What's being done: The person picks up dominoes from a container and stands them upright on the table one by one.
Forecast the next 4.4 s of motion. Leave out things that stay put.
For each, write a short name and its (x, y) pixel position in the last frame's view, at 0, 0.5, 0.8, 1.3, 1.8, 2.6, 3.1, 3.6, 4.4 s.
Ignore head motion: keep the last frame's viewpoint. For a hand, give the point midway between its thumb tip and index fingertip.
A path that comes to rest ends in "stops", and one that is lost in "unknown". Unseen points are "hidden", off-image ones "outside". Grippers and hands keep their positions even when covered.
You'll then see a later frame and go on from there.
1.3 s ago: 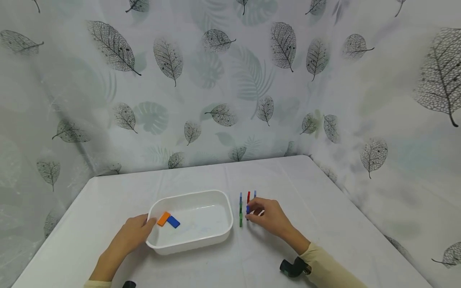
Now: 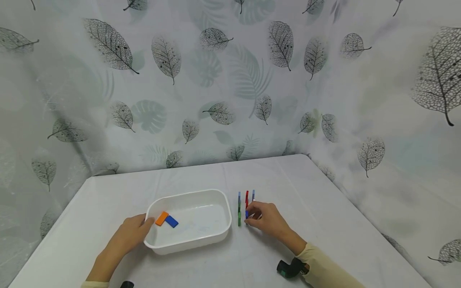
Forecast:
right hand: (248, 218) (248, 219) (248, 219) (247, 216) (243, 209) (216, 206) (199, 208) (188, 212) (175, 217)

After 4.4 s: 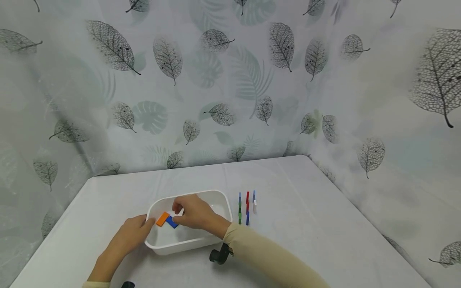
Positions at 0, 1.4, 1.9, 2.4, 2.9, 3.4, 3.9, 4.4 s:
blue domino: (172, 222) (172, 224) (173, 226) (173, 223) (172, 223) (170, 220) (175, 215) (184, 208)
right hand: (175, 217) (176, 229) (179, 230) (174, 227) (172, 227) (170, 224) (174, 219) (184, 213)

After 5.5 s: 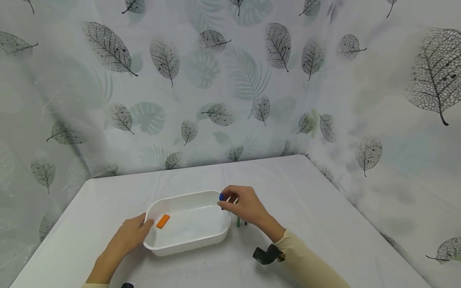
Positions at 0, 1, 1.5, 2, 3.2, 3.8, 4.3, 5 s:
blue domino: (222, 198) (244, 204) (250, 206) (252, 209) (254, 216) stops
right hand: (221, 202) (244, 207) (250, 210) (252, 213) (253, 217) (253, 209) (232, 207) (191, 210)

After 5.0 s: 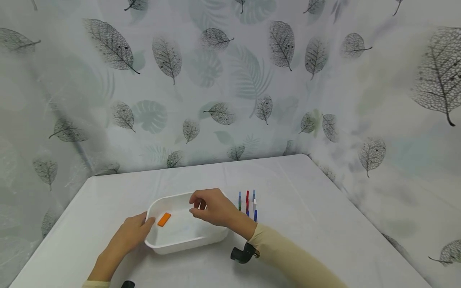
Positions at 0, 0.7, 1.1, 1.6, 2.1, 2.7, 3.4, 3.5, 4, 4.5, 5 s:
right hand: (193, 209) (172, 213) (167, 219) (165, 222) (168, 227) (170, 224) (172, 227) stops

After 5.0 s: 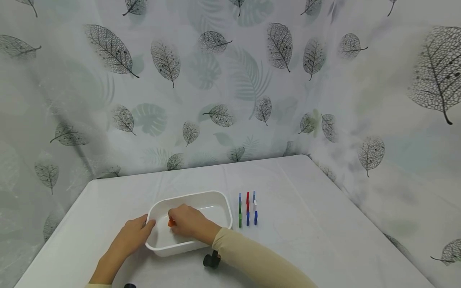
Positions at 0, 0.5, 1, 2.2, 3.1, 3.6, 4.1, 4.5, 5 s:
orange domino: (171, 223) (170, 224) (171, 219) (197, 202) (217, 202) (225, 205) (235, 214) (238, 218) (241, 219)
left hand: (156, 219) (156, 219) (156, 219) (153, 216) (149, 214) (150, 215) (150, 212) stops
right hand: (175, 226) (172, 227) (173, 222) (196, 207) (216, 207) (225, 211) (236, 219) (239, 223) (242, 224)

